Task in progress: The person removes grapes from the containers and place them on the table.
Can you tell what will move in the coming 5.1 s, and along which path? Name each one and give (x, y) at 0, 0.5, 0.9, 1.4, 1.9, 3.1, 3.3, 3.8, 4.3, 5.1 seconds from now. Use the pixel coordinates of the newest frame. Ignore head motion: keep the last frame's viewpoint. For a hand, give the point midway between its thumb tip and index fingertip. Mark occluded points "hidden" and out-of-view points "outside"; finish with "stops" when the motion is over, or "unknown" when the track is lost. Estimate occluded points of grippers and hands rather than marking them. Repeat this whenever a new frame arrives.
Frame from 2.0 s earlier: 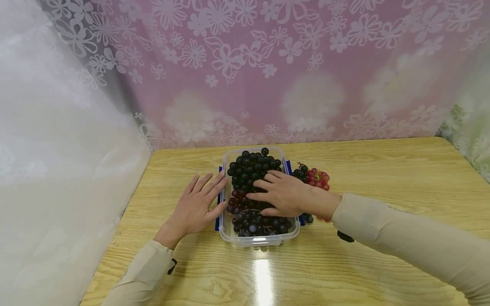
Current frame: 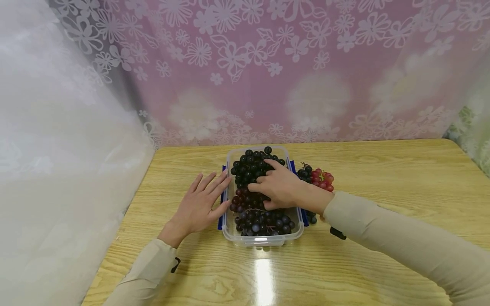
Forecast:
dark red grape bunch: (255, 201) (256, 199) (257, 198) (258, 196) (263, 187) (311, 161) (322, 161) (347, 166) (353, 177) (351, 188)
right hand: (263, 197) (264, 192) (266, 190) (266, 188) (273, 181) (319, 154) (330, 152) (354, 157) (359, 171) (350, 180)

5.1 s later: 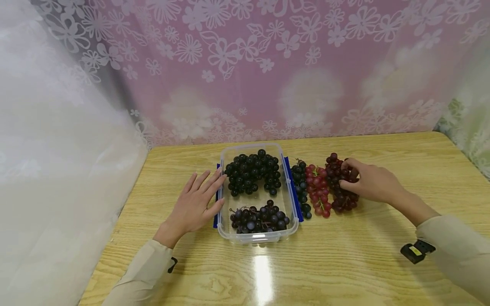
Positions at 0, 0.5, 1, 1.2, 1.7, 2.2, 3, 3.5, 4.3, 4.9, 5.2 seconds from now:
dark red grape bunch: (341, 183) (343, 184) (354, 186) (355, 186) stops
right hand: (344, 176) (344, 173) (348, 166) (348, 164) (343, 163) (328, 166) (297, 169) (279, 177) (260, 193) (259, 207) (260, 211)

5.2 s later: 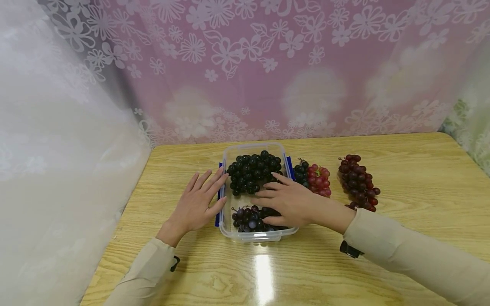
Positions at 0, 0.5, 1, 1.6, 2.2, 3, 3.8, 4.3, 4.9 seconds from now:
purple grape bunch: (260, 218) (260, 218) (260, 218) (260, 219) (260, 219) (261, 219) (266, 211) (268, 197) (286, 180)
right hand: (262, 211) (267, 214) (265, 215) (266, 217) (265, 217) (265, 213) (264, 198) (269, 183) (287, 165)

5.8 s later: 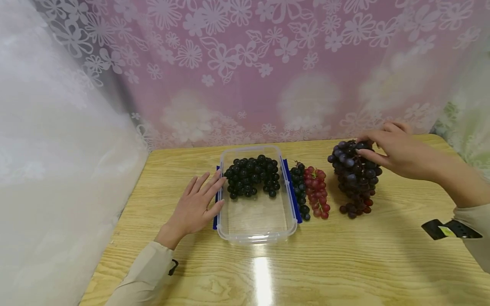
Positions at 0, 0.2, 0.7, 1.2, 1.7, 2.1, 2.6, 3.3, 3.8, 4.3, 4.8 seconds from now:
purple grape bunch: (356, 167) (374, 167) (391, 172) (387, 184) (388, 186) (388, 190) (384, 187) stops
right hand: (361, 150) (377, 150) (392, 156) (386, 169) (387, 171) (387, 177) (383, 176) (388, 168) (386, 161) (374, 160) unknown

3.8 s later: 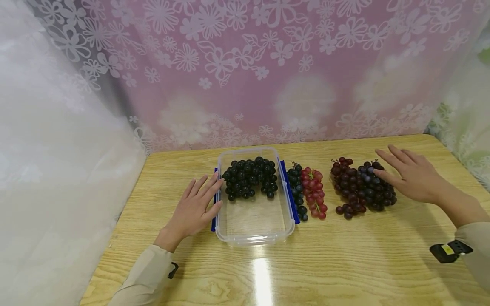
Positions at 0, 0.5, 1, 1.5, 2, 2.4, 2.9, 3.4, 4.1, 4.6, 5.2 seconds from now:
right hand: (381, 161) (369, 160) unknown

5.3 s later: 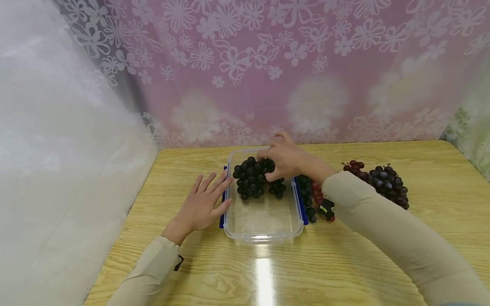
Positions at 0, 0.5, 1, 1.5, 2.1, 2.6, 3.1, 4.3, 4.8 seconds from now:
black grape bunch: (260, 177) (261, 171) (266, 161) (288, 145) (337, 132) (374, 134) (418, 143) (427, 174) hidden
right hand: (265, 169) (268, 161) (276, 148) (299, 130) (350, 115) (391, 118) (442, 123) (451, 157) unknown

